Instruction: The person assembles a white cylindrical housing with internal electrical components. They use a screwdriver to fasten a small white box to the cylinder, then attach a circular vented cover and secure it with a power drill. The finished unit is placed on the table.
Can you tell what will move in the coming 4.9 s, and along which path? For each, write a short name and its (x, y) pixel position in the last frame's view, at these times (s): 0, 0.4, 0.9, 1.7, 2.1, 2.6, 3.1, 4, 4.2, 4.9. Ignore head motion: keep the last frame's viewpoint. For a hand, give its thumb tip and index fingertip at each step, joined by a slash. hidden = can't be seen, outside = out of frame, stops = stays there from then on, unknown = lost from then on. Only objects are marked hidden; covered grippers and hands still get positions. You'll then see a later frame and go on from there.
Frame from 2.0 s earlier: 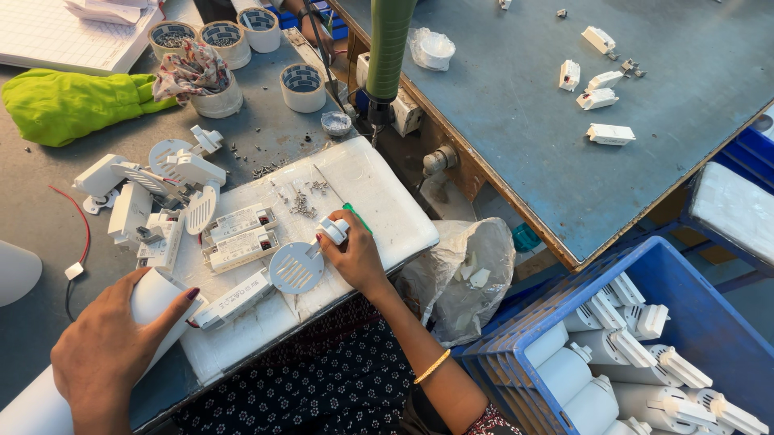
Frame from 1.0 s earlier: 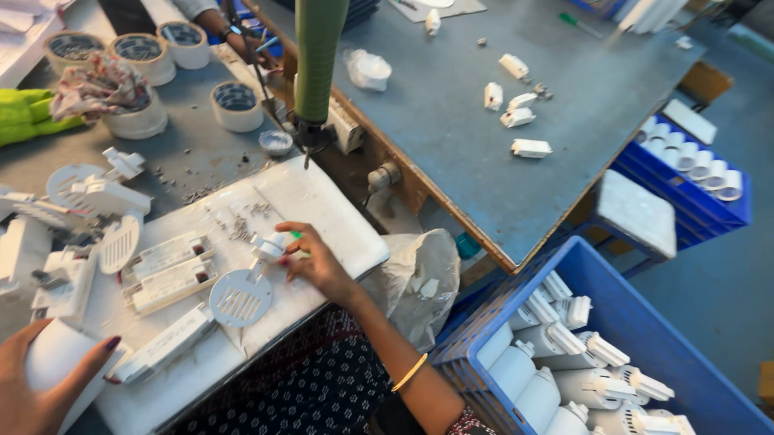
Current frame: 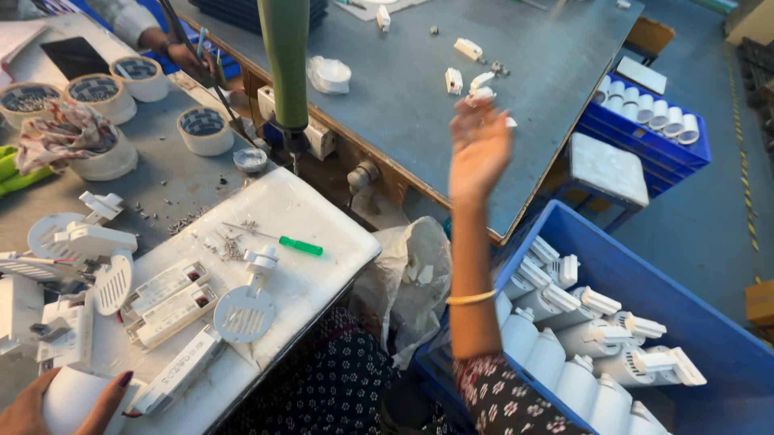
white cylindrical housing: (79, 405) (97, 393) (134, 379) (218, 419) (288, 343) (299, 328) (302, 325) (319, 331) (325, 320) (329, 322)
round vented cover with track adapter: (246, 308) (246, 308) (265, 293) (285, 223) (211, 184) (246, 109) (256, 86) (280, 104) (300, 101) (255, 132)
small white driver box: (177, 371) (177, 371) (177, 371) (196, 364) (272, 280) (291, 219) (284, 207) (276, 203) (300, 200) (278, 249)
left hand: (128, 387)/(93, 377) (141, 372)/(86, 358) (172, 356)/(107, 335) (262, 415)/(128, 363) (318, 352)/(218, 297) (332, 309)/(246, 258) (336, 291)/(303, 260) (341, 303)/(309, 259) (355, 293)/(326, 257) (356, 304)/(342, 288)
right hand: (506, 116)/(483, 96) (327, 240)/(327, 203) (295, 250)/(296, 232) (405, 152)/(429, 98) (253, 106)/(306, 99) (268, 3)/outside outside (265, 95)/(266, 104) (271, 102)/(275, 132) (292, 135)/(237, 140)

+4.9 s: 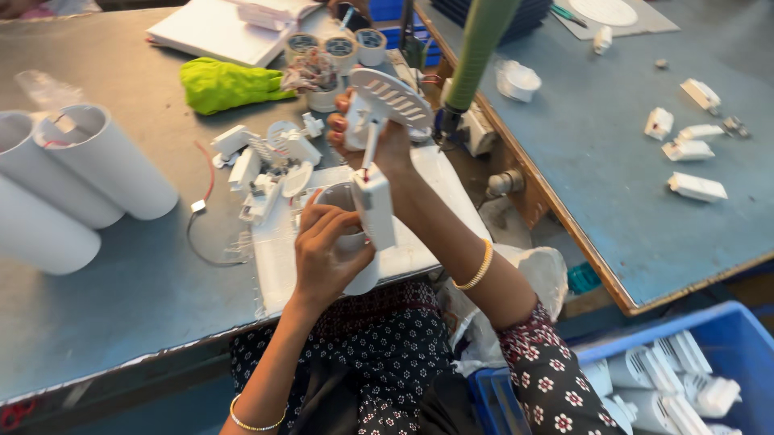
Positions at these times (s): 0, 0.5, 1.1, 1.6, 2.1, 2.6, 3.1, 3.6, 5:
white cylindrical housing: (348, 242) (349, 246) (353, 247) (357, 247) (343, 264) (341, 259) (343, 253) (353, 247) (353, 227)
round vented cover with track adapter: (387, 103) (354, 122) (362, 120) (378, 119) (345, 127) (335, 134) (328, 133) (347, 128) (418, 128)
small white driver box: (375, 208) (368, 207) (381, 208) (389, 197) (352, 211) (333, 210) (329, 214) (352, 214) (391, 209)
left hand: (375, 242)/(368, 222) (375, 239)/(364, 229) (380, 243)/(370, 223) (385, 247)/(373, 239) (380, 259)/(357, 239) (356, 247)/(335, 220) (365, 252)/(340, 221) (380, 247)/(361, 215) (381, 228)/(373, 210)
right hand: (387, 101)/(352, 94) (361, 108)/(332, 112) (372, 113)/(349, 99) (383, 115)/(358, 118) (356, 115)/(337, 104) (341, 117)/(323, 112) (332, 112)/(317, 109) (352, 109)/(335, 106) (420, 37)/(392, 50)

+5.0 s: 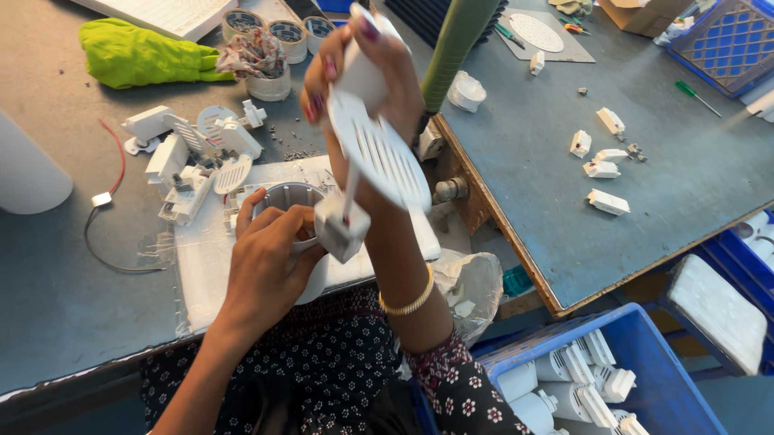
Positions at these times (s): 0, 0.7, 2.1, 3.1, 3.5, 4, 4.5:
white cylindrical housing: (294, 242) (315, 231) (303, 228) (291, 256) (291, 256) (290, 252) (298, 242)
round vented cover with track adapter: (375, 143) (384, 62) (444, 141) (398, 95) (453, 225) (353, 298) (370, 301)
small white driver box: (340, 227) (375, 179) (370, 186) (355, 179) (382, 225) (330, 255) (357, 254)
left hand: (326, 245)/(319, 225) (347, 230)/(338, 219) (378, 222)/(336, 203) (362, 209)/(351, 175) (357, 207)/(349, 196) (321, 190)/(307, 173) (328, 251)/(274, 161)
right hand: (382, 44)/(349, 54) (391, 14)/outside (443, 58)/(430, 67) (380, 21)/(383, 31) (410, 219)/(380, 187) (348, 279)/(348, 226) (355, 273)/(354, 240)

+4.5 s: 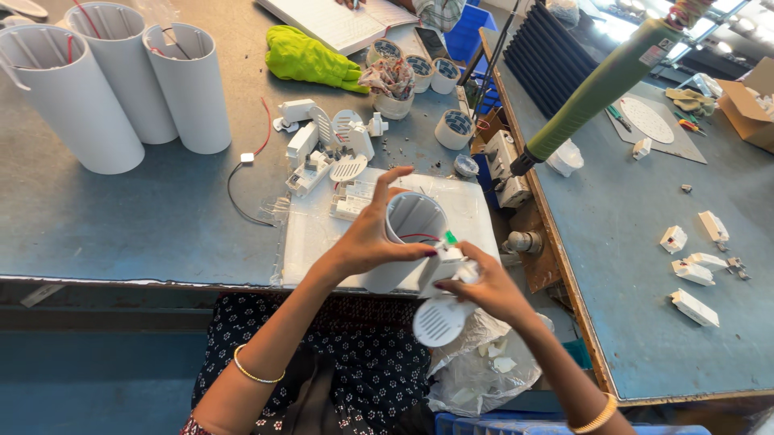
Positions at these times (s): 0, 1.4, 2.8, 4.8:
white cylindrical housing: (405, 242) (342, 228) (393, 238) (401, 217)
round vented cover with track adapter: (441, 317) (381, 207) (422, 200) (420, 182)
small white driver box: (441, 271) (380, 219) hidden hidden
left hand: (430, 257)/(408, 170) (408, 255)/(372, 164) (421, 255)/(401, 161) (426, 431)/(526, 374)
right hand: (437, 287)/(441, 257) (381, 223)/(381, 201) (477, 198)/(481, 198) (443, 193)/(431, 168)

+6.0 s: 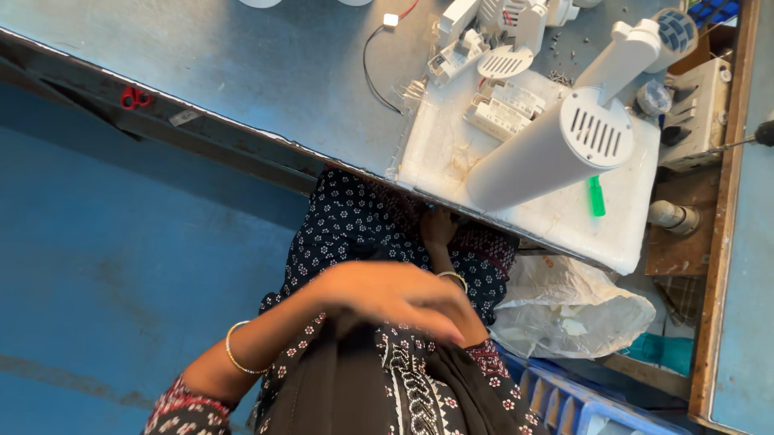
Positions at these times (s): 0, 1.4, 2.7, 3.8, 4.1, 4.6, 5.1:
white cylindrical housing: (544, 157) (544, 157) (544, 157) (544, 157) (544, 157) (553, 174) (546, 169)
round vented cover with track adapter: (599, 121) (599, 121) (599, 121) (599, 121) (599, 121) (614, 137) (610, 130)
left hand: (434, 325)/(448, 308) (373, 178)/(345, 153) (424, 173)/(423, 155) (392, 268)/(375, 246) (539, 180)/(527, 110) (581, 151)/(570, 81) (576, 145)/(563, 77)
right hand: (425, 195)/(434, 194) (408, 176)/(413, 170) (439, 216)/(448, 202) (463, 274)/(474, 269) (609, 240)/(603, 228) (621, 163)/(652, 109) (661, 36)/(640, 16)

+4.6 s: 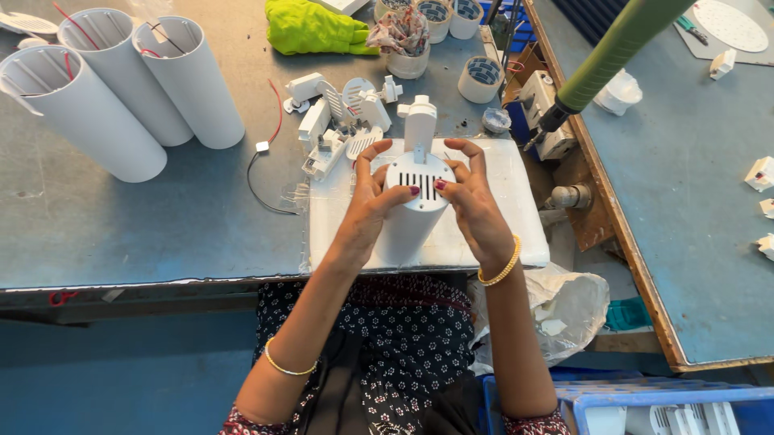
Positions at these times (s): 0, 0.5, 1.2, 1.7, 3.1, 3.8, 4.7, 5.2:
white cylindrical housing: (412, 214) (404, 213) (404, 199) (406, 208) (402, 212) (400, 210) stops
round vented cover with track adapter: (420, 176) (411, 174) (411, 166) (413, 173) (406, 178) (403, 172) stops
left hand: (411, 193)/(388, 145) (404, 190)/(380, 145) (401, 186)/(384, 138) (404, 192)/(379, 148) (403, 197)/(375, 155) (402, 191)/(375, 152) stops
right hand: (442, 189)/(450, 143) (408, 103)/(401, 92) (401, 89)/(392, 105) (438, 206)/(420, 191) (447, 186)/(446, 186) (436, 148)/(437, 154) (453, 140)/(452, 139) (455, 142)/(451, 134)

